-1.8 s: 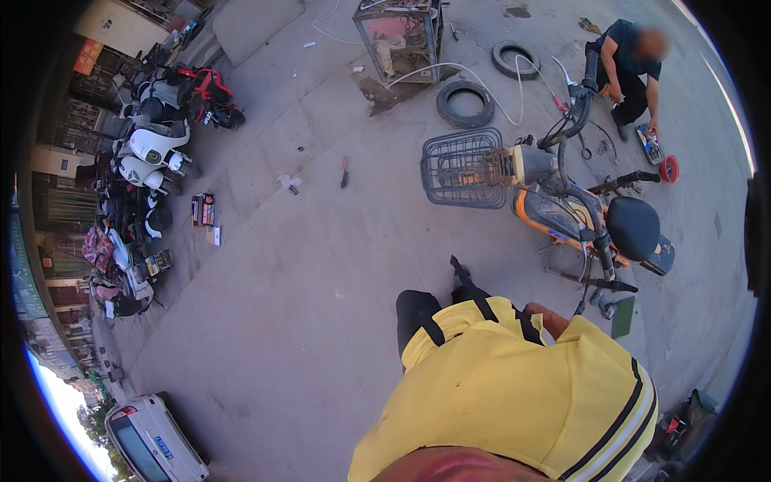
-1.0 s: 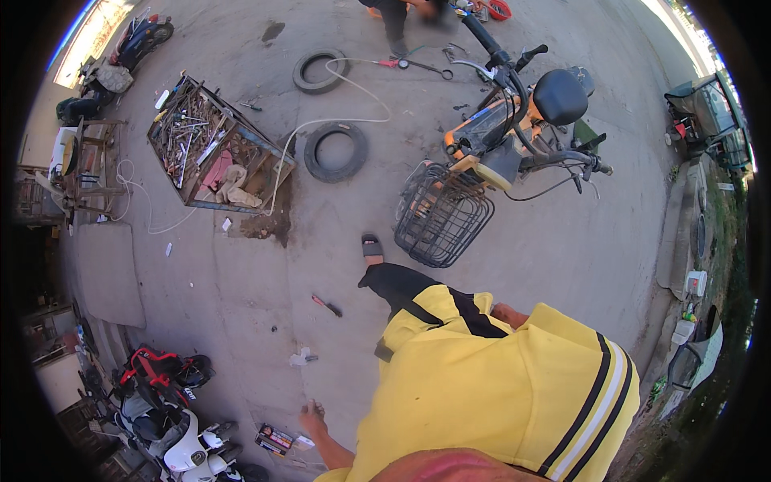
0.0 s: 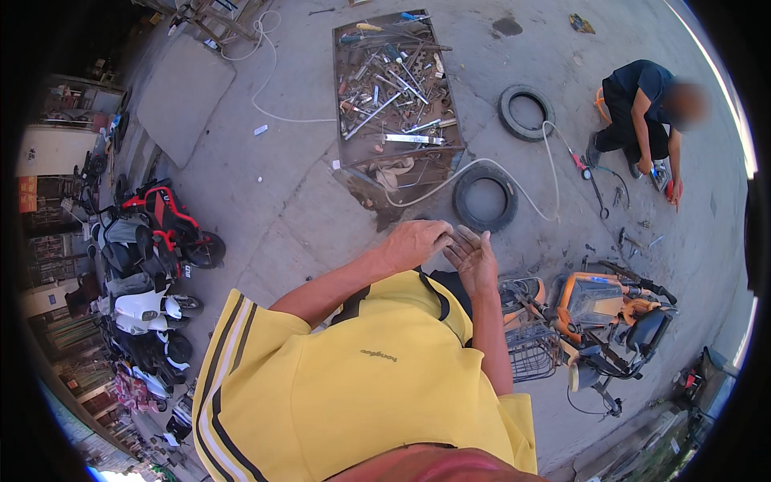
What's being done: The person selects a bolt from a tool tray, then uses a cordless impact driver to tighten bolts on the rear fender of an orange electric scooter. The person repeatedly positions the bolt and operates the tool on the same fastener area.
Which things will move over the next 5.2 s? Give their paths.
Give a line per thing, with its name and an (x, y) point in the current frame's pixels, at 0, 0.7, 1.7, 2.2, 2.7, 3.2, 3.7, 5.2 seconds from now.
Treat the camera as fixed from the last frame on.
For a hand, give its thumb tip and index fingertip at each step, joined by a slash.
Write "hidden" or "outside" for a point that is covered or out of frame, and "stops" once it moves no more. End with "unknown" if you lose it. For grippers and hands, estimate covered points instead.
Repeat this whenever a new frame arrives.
small metal screw: (452, 236) (522, 307) hidden hidden hidden hidden hidden (488, 258)
left hand: (444, 241)/(443, 232) (408, 165)/(410, 158) (383, 99)/(385, 90) (417, 99)/(422, 83) (398, 109)/(393, 104) (398, 94)/(402, 78) (421, 92)/(423, 81) (417, 89)/(424, 81)
right hand: (490, 234)/(464, 232) (534, 300)/(532, 292) (501, 297)/(503, 287) (500, 275)/(492, 267) (503, 277)/(494, 269) (503, 275)/(496, 269) (493, 275)/(487, 269) (509, 255)/(494, 243)

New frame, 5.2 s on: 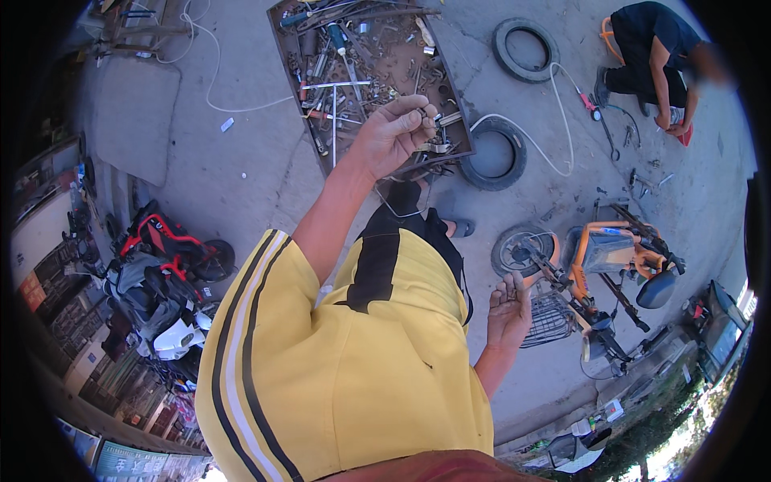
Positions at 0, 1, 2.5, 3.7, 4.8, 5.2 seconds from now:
left hand: (413, 114)/(420, 99) (418, 121)/(432, 110) (416, 109)/(409, 104) (403, 120)/(403, 118) (391, 110)/(390, 100) (370, 147)/(370, 140)
right hand: (531, 291)/(516, 274) (537, 289)/(521, 264) (541, 288)/(524, 266) (535, 291)/(519, 268) (531, 279)/(515, 258) (530, 282)/(517, 261)

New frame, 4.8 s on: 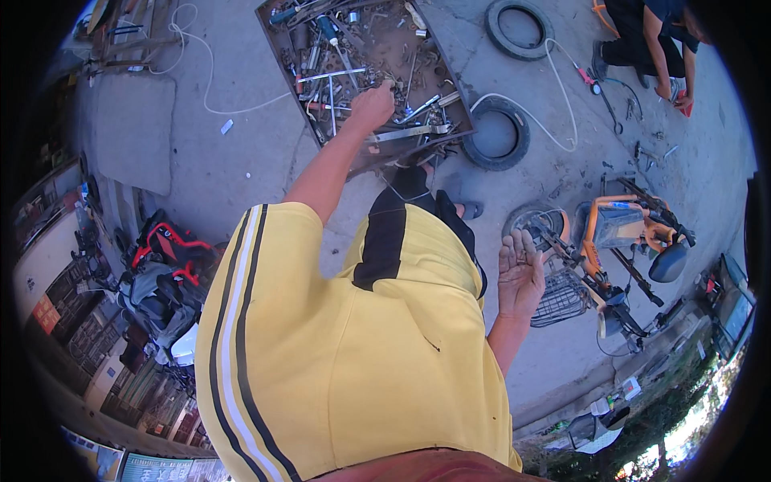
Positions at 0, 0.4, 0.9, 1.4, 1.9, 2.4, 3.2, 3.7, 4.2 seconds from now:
left hand: (389, 95)/(387, 86) (371, 134)/(370, 127) (388, 109)/(382, 106) (388, 106)/(388, 100) (394, 99)/(395, 92) (403, 97)/(401, 91) (402, 97)/(405, 89) (378, 101)/(378, 104) (379, 126)/(384, 121)

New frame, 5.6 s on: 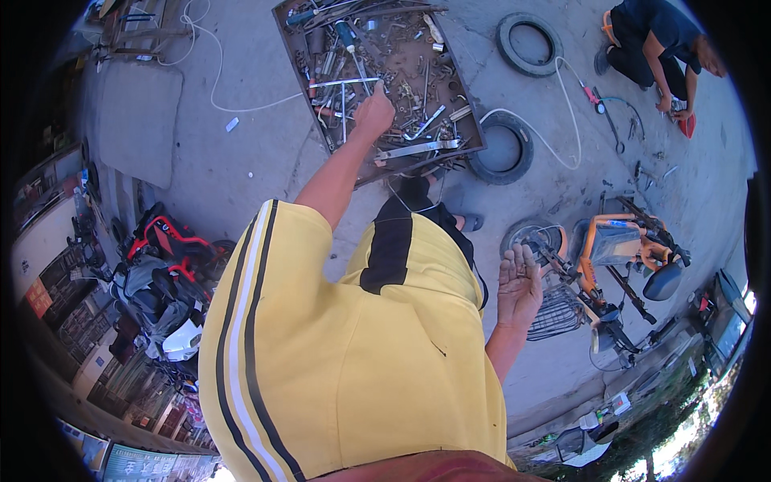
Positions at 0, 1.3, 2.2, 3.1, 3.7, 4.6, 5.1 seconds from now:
left hand: (384, 102)/(381, 86) (390, 82)/(385, 82) (383, 84)/(387, 84) (400, 52)/(399, 36) (409, 58)/(406, 38) (367, 72)/(363, 69) (393, 85)/(394, 70)

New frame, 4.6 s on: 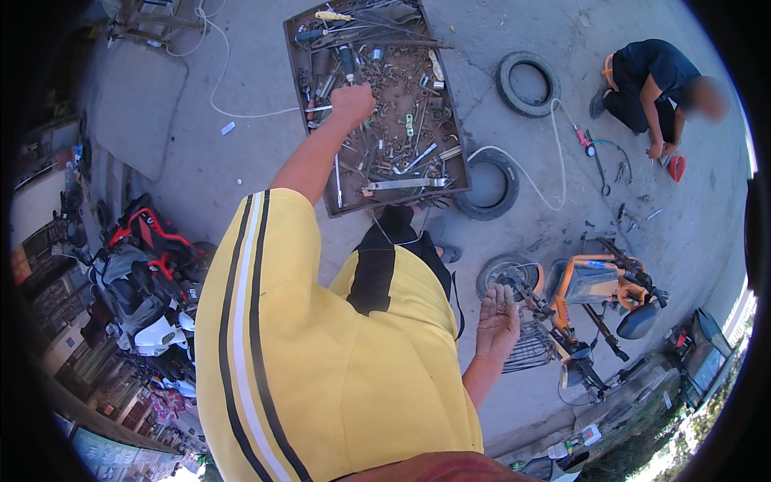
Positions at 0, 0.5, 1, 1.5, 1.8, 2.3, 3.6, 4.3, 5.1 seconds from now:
small dark bolt: hidden hidden hidden hidden hidden hidden (519, 257) (507, 326) (496, 367)
left hand: (366, 100)/(362, 96) (389, 116)/(392, 100) (380, 101)/(377, 89) (384, 87)/(382, 84) (382, 84)/(379, 82) (388, 87)/(385, 82) (538, 249)/(541, 252) unknown
right hand: (517, 303)/(506, 287) (510, 305)/(501, 298) (508, 309)/(499, 305) (508, 305)/(498, 295) (508, 311)/(497, 301) (504, 313)/(494, 303) (530, 468)/(535, 468) (457, 389)/(463, 383) (472, 429)/(477, 420)

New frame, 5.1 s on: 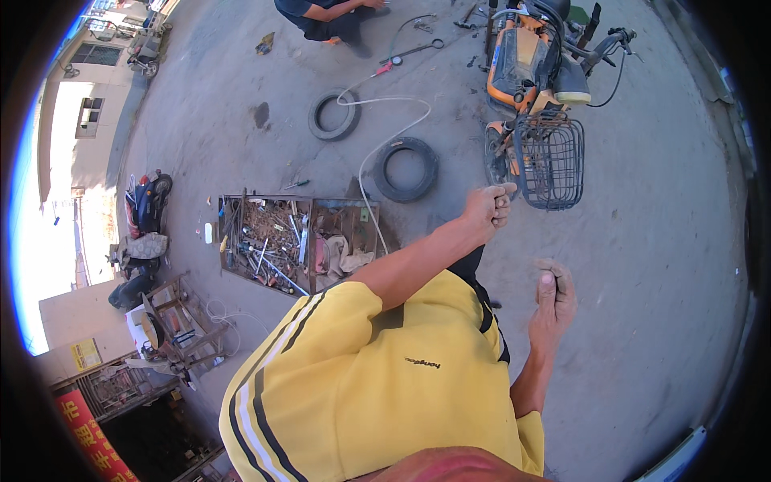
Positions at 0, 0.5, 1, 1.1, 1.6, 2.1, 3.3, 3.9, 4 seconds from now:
small dark bolt: (500, 206) (575, 200) (604, 223) (603, 226) (609, 245) hidden (676, 129) (667, 46) (665, 43)
left hand: (505, 190)/(516, 188) (582, 188)/(591, 190) (610, 213)/(617, 215) (610, 218)/(616, 219) (616, 232)/(621, 231) (651, 206)/(655, 207) (672, 119)/(669, 114) (664, 39)/(664, 39) (662, 36)/(662, 36)
right hand: (541, 271)/(536, 257) (574, 281)/(571, 265) (674, 370)/(667, 371) (672, 349)/(666, 351) (700, 346)/(697, 346) (733, 302)/(731, 303) (725, 119)/(721, 118) unknown

